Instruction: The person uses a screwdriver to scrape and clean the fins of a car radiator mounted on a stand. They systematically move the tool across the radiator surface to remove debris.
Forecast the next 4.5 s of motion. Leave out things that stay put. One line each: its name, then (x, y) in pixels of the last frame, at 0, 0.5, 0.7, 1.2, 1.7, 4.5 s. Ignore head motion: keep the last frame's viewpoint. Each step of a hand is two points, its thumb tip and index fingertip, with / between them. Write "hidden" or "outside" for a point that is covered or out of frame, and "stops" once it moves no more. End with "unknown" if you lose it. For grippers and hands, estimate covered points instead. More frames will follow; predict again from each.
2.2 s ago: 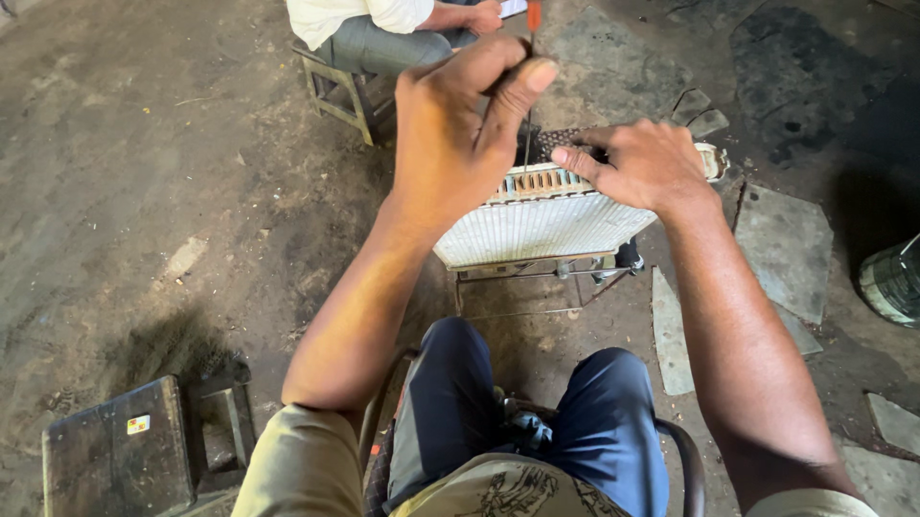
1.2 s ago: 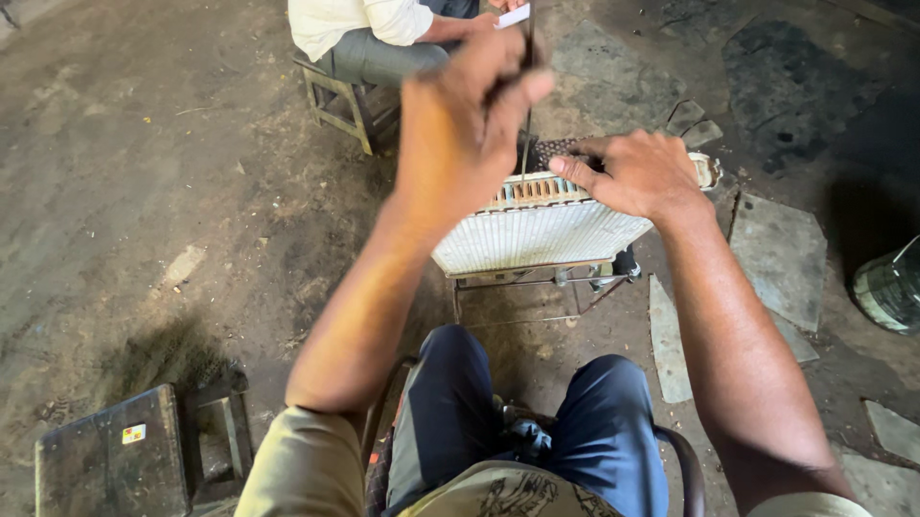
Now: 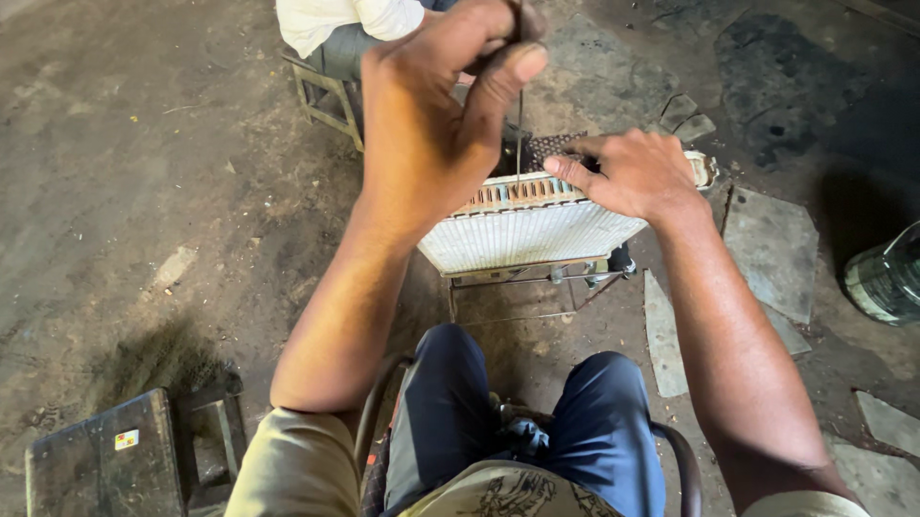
long thin screwdriver-like metal rod: (520, 93) (520, 157) (522, 157) (513, 149) (528, 81) (514, 145)
left hand: (526, 71)/(512, 73) (525, 185)/(519, 179) (526, 182)/(519, 176) outside/(486, 7) outside outside/(508, 1)

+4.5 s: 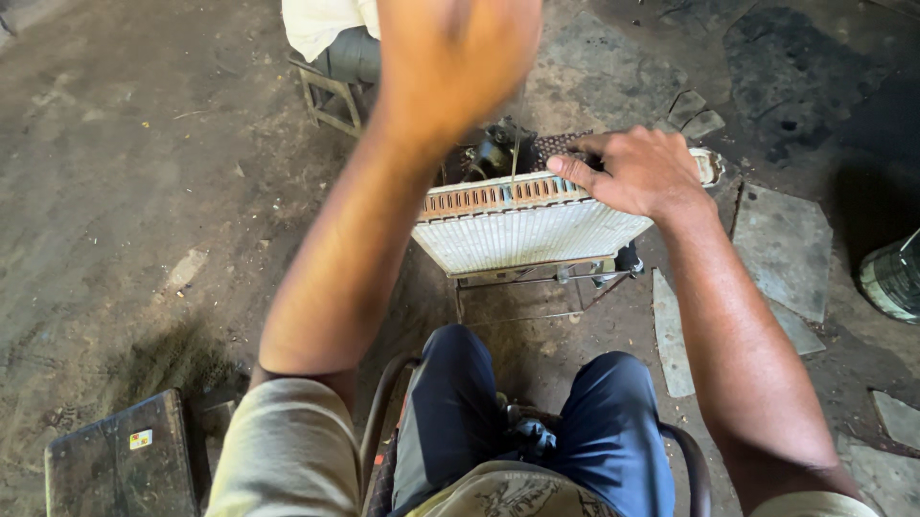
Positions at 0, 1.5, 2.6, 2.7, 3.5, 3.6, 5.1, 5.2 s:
long thin screwdriver-like metal rod: (516, 144) (520, 137) (518, 129) (536, 108) (510, 155) (507, 155) (525, 97) (525, 99)
left hand: outside (529, 223)/(517, 180) (532, 229)/(511, 179) (532, 229)/(513, 178) (527, 228)/(506, 195) (528, 228)/(506, 198) (527, 231)/(509, 181) (527, 229)/(508, 179)
right hand: (547, 171)/(578, 149) (499, 134)/(502, 83) (498, 116)/(501, 84) (538, 71)/(549, 26) (507, 164)/(499, 136) (500, 159)/(492, 128) outside (530, 22)/(531, 2)

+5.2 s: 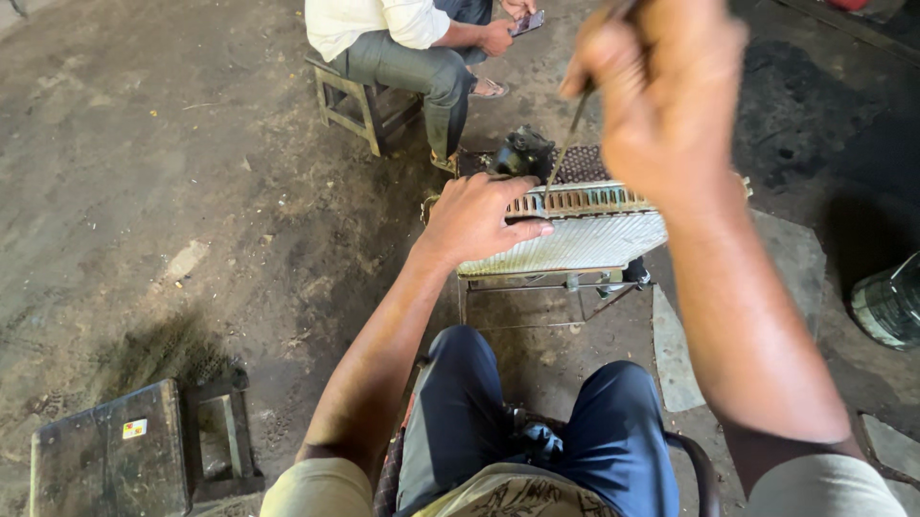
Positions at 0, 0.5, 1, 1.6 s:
long thin screwdriver-like metal rod: (582, 103) (549, 156) (591, 110) (551, 154)
right hand: (598, 29)/(599, 11) (542, 163)/(539, 134) (640, 37)/(638, 10) (544, 159)/(543, 123)

